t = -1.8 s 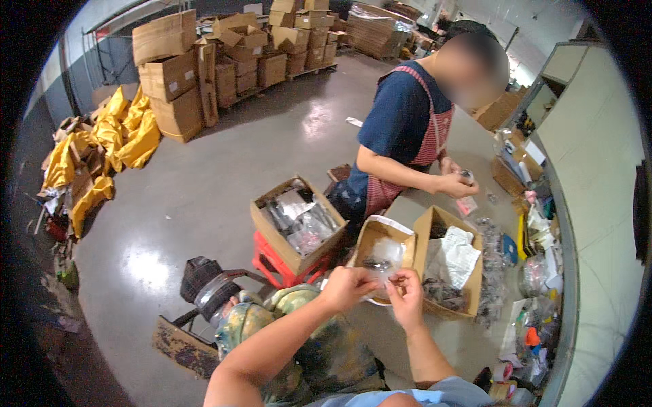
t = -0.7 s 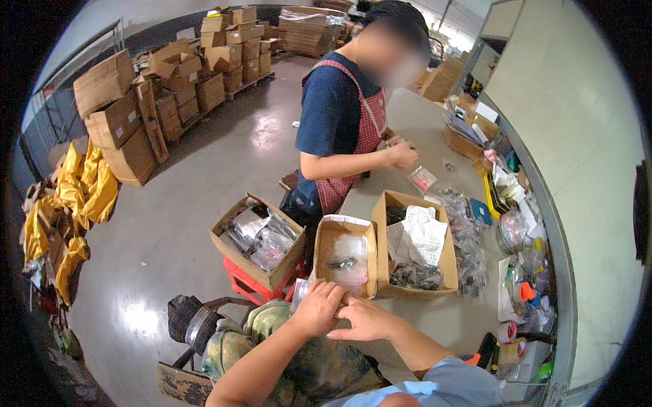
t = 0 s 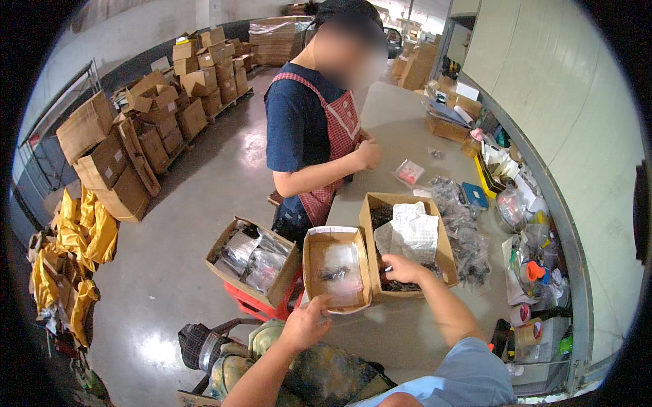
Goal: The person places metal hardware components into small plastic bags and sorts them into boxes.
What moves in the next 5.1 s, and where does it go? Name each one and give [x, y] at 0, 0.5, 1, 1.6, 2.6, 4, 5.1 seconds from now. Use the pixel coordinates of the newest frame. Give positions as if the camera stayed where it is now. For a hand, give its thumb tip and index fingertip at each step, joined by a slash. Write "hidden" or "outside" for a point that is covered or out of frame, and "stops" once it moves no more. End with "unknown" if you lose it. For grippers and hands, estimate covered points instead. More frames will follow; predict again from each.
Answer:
small clear plastic bag: [318, 309] [315, 312] [323, 306] [332, 321] [324, 326] [328, 312] [331, 316]
dark metal hardware pieces: [386, 270] [386, 241] [385, 215] [347, 303] hidden hidden hidden
left hand: [326, 321]/[327, 297] [328, 323]/[320, 295] [332, 316]/[325, 286] [341, 335]/[340, 309] [335, 333]/[342, 317] [322, 308]/[326, 296] [328, 319]/[328, 318]
right hand: [383, 276]/[380, 267] [374, 218]/[374, 222] [388, 216]/[390, 216] [344, 319]/[340, 316] [332, 322]/[332, 314] [329, 312]/[329, 304] [335, 323]/[334, 317]

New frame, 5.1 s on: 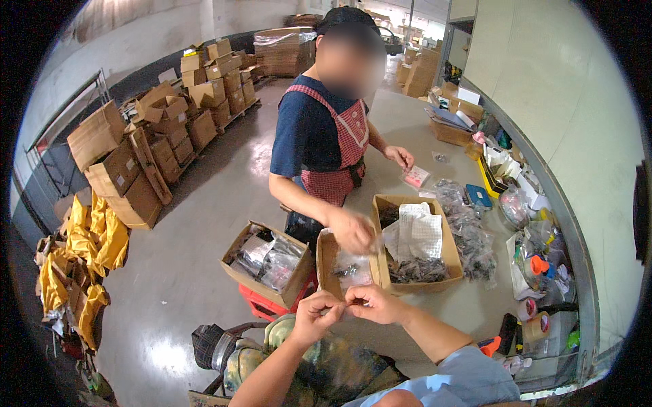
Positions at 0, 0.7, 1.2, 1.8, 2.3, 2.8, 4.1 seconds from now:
small clear plastic bag: [344, 305] [409, 274] hidden hidden hidden hidden hidden
small clear plastic bag: hidden hidden hidden [350, 280] [346, 287] [339, 289] [323, 290]
left hand: [342, 307]/[342, 307] [325, 290]/[327, 284] [323, 288]/[322, 280] [333, 296]/[331, 290] [333, 299]/[329, 293] [340, 297]/[338, 295] [341, 308]/[339, 277]
right hand: [349, 312]/[348, 306] [424, 264]/[428, 267] [353, 290]/[354, 288] [354, 277]/[356, 275] [351, 276]/[352, 281] [343, 291]/[346, 282] [347, 324]/[345, 305]

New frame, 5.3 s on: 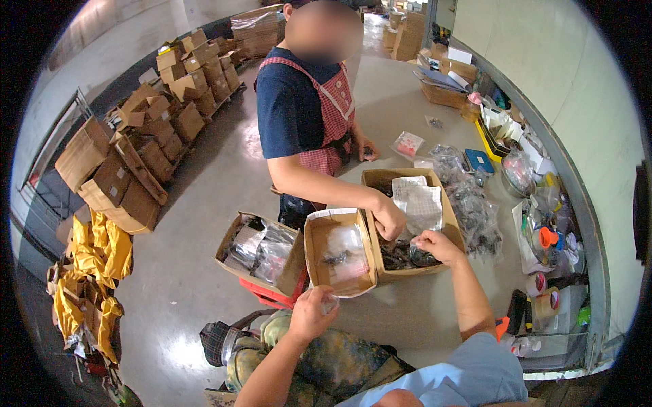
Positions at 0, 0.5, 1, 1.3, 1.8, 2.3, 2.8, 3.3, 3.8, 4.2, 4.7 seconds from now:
small clear plastic bag: [327, 304] [328, 303] [323, 302] [326, 301] [329, 298] [323, 311] [322, 303] [311, 315] [325, 320] [327, 290] [319, 299]
dark metal hardware pieces: [416, 245] [439, 194] [431, 190] [425, 188] [413, 182] [323, 312] [322, 296] hidden hidden hidden hidden
left hand: [336, 306]/[330, 289] [335, 305]/[329, 288] [333, 303]/[327, 287] [335, 302]/[328, 287] [344, 306]/[336, 289] [346, 319]/[344, 298] [343, 317]/[342, 288] [325, 320]/[328, 272] [332, 321]/[321, 266] [320, 287]/[326, 281] [305, 288]/[311, 287]
right hand: [416, 244]/[417, 244] [435, 177]/[435, 175] [411, 193]/[414, 197] [417, 194]/[418, 195] [411, 178]/[411, 176] [324, 308]/[322, 302] [317, 294]/[308, 287] [332, 326]/[318, 315] [336, 313]/[327, 308] [331, 291]/[329, 284] [332, 308]/[326, 296]

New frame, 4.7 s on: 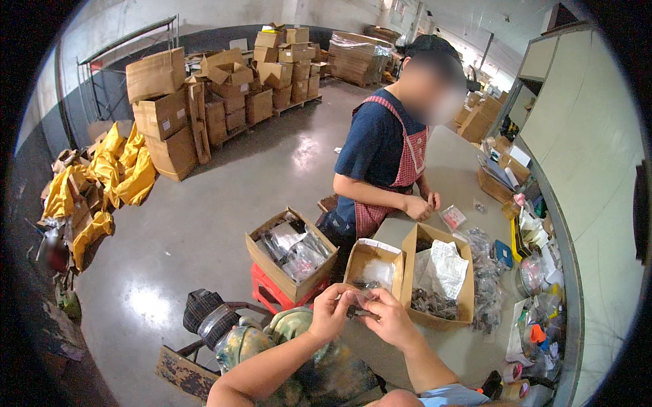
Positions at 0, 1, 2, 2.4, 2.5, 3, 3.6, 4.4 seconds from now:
small clear plastic bag: [358, 306] [363, 310] [366, 308] [414, 302] hidden hidden hidden hidden
left hand: [352, 291]/[357, 292] [357, 301]/[361, 303] [356, 295]/[356, 295] [354, 301]/[354, 295] [352, 301]/[352, 294] [354, 299]/[352, 290] [359, 309]/[348, 296] [354, 300]/[354, 298]
right hand: [363, 319]/[362, 306] [367, 317]/[372, 313] [377, 314]/[381, 312] [429, 297]/[429, 300] [468, 280]/[469, 282] [373, 298]/[376, 295] [367, 300]/[374, 300] [367, 309]/[369, 315]

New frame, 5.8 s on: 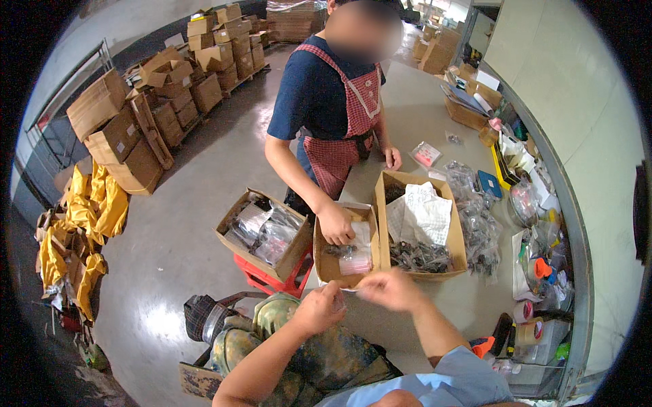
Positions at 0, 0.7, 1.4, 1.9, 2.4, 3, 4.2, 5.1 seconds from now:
dark metal hardware pieces: hidden [409, 193] [407, 179] [342, 291] hidden hidden hidden hidden
left hand: [341, 311]/[340, 286] [343, 299]/[339, 291] [349, 294]/[339, 275] [355, 302]/[349, 263] [361, 312]/[363, 282] [355, 308]/[349, 258] [353, 296]/[356, 281] [339, 276]/[343, 278]
right hand: [362, 295]/[362, 290] [404, 195]/[407, 195] [407, 183]/[412, 182] [351, 289]/[337, 281] [340, 274]/[338, 268] [352, 302]/[341, 297] [350, 290]/[347, 274] [350, 289]/[349, 280]

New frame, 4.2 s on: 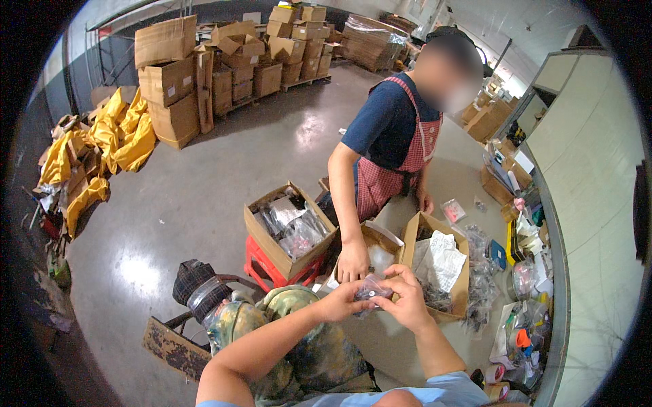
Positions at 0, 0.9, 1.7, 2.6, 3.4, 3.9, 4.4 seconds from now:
small clear plastic bag: [370, 295] [367, 297] [365, 293] [367, 301] [386, 308] [412, 303] [374, 310]
left hand: [374, 305]/[379, 293] [368, 284]/[369, 288] [364, 283]/[364, 282] [367, 295]/[369, 294] [362, 292]/[362, 293] [366, 301]/[365, 287] [367, 309]/[364, 305]
right hand: [376, 299]/[379, 284] [374, 298]/[374, 290] [366, 299]/[369, 296] [373, 300]/[378, 297] [401, 311]/[404, 312] [427, 304]/[422, 304] [386, 305]/[386, 308]

